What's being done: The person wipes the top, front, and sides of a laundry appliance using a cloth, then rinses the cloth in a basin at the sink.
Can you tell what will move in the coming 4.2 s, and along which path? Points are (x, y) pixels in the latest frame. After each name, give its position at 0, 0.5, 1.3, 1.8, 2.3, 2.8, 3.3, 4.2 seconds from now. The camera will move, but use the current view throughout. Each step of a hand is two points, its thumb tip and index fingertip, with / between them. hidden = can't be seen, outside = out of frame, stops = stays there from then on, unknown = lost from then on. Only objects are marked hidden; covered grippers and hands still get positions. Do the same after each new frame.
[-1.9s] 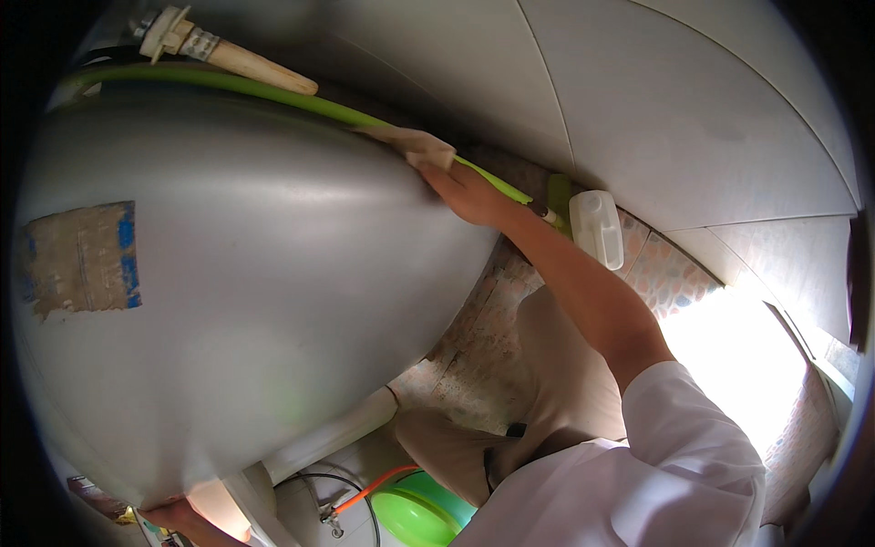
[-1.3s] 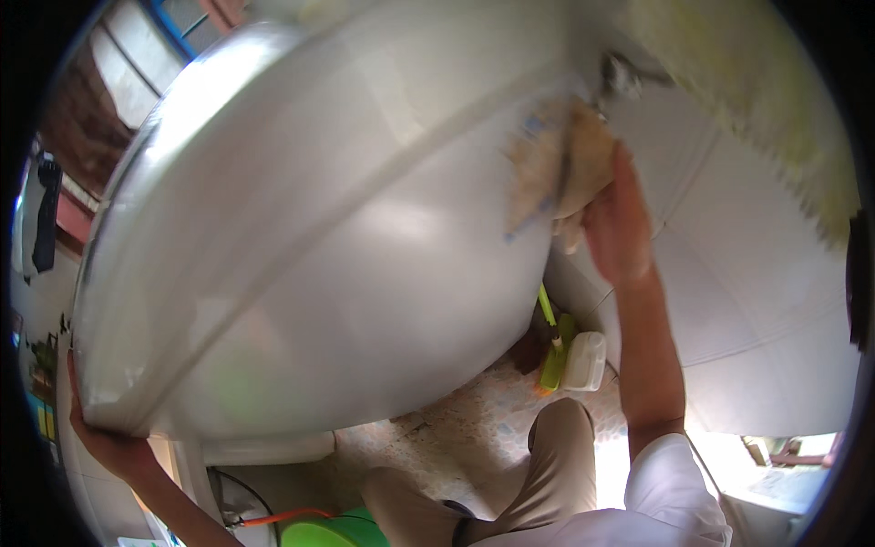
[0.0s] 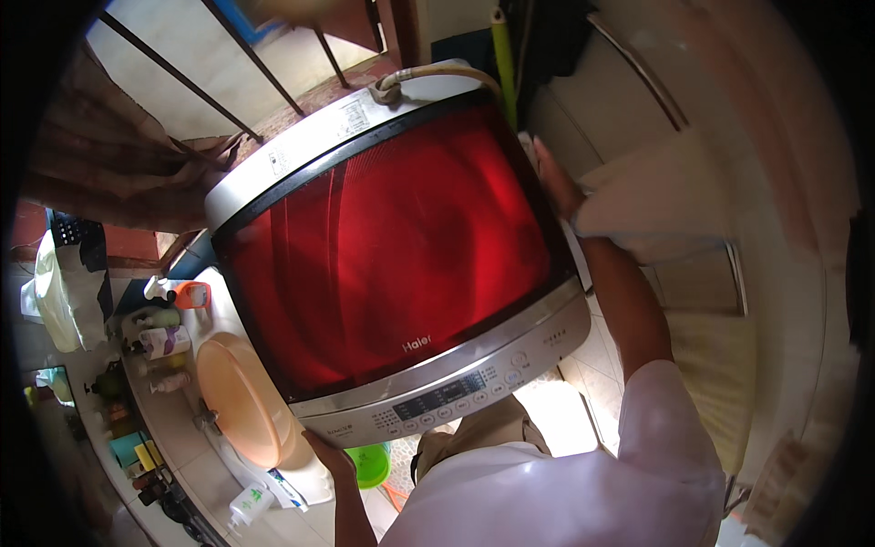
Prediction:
beige cleaning cloth: (528, 150) (490, 101) (462, 67) (303, 71) (251, 383) (267, 354) (269, 384) (251, 432)
right hand: (540, 135)/(509, 142) (482, 125)/(475, 108) (459, 68)/(450, 69) (310, 73)/(301, 70) (223, 374)/(221, 365) (252, 334)/(251, 318) (254, 356)/(253, 348) (256, 453)/(258, 447)

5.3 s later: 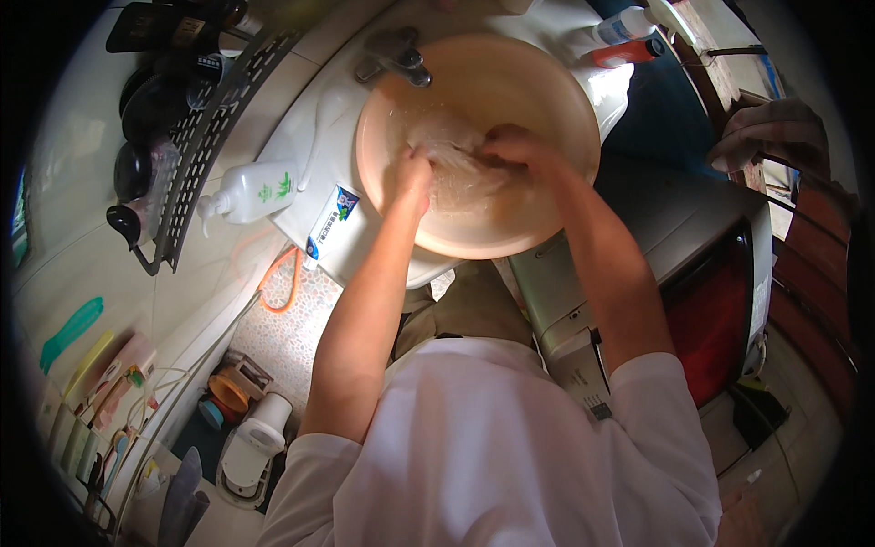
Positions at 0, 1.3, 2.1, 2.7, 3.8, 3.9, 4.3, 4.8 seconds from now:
beige cleaning cloth: (454, 153) (464, 153) (453, 134) (424, 138) (390, 195) (400, 196) (479, 168) (551, 156)
left hand: (430, 144)/(434, 148) (442, 164)/(439, 135) (456, 151)/(432, 141) (412, 110)/(454, 116) (352, 146)/(367, 169) (377, 152)/(384, 170) (435, 135)/(491, 137) (561, 117)/(567, 122)
right hand: (483, 145)/(487, 146) (477, 152)/(465, 138) (475, 136)/(477, 125) (379, 177)/(389, 179) (419, 215)/(422, 204) (427, 210)/(427, 201) (426, 200)/(435, 176) (571, 113)/(548, 119)

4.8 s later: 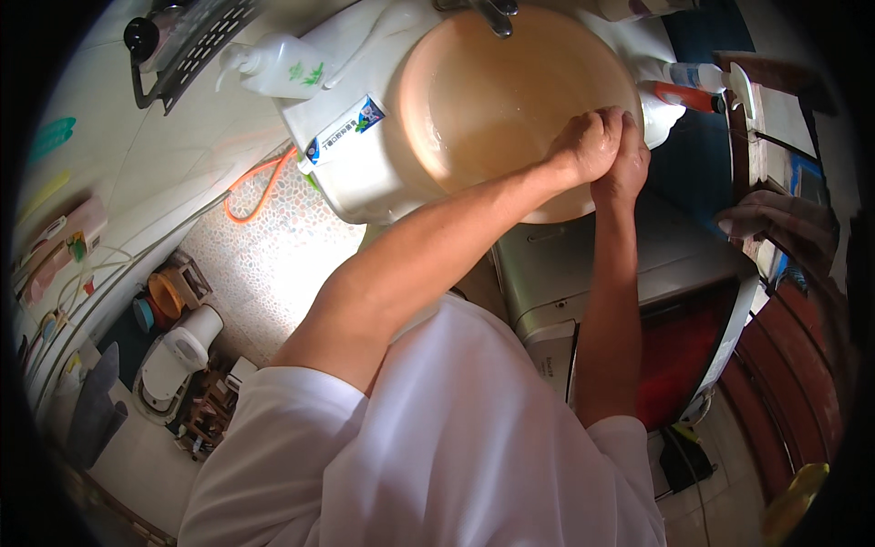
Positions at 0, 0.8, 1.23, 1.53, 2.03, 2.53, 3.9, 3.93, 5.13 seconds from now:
beige cleaning cloth: (592, 147) (655, 174) (655, 185) (671, 194) (715, 190) (765, 150) (567, 87) (563, 81) (596, 242)
peach plastic basin: (517, 112) (520, 111) (535, 126) (551, 143) (590, 155) (646, 158) (516, 111) stops
left hand: (618, 116)/(616, 124) (415, 110)/(398, 94) (447, 153)/(446, 131) (459, 166)/(462, 150) (487, 185)/(493, 181) (542, 240)/(551, 241) (400, 182)/(403, 175) (404, 183)/(408, 176) (465, 193)/(466, 202)
right hand: (626, 118)/(602, 114) (651, 122)/(656, 115) (647, 126)/(647, 111) (658, 132)/(654, 123) (702, 117)/(695, 102) (717, 27)/(701, 1) (547, 26)/(545, 35) (540, 21)/(539, 31) (599, 184)/(601, 176)

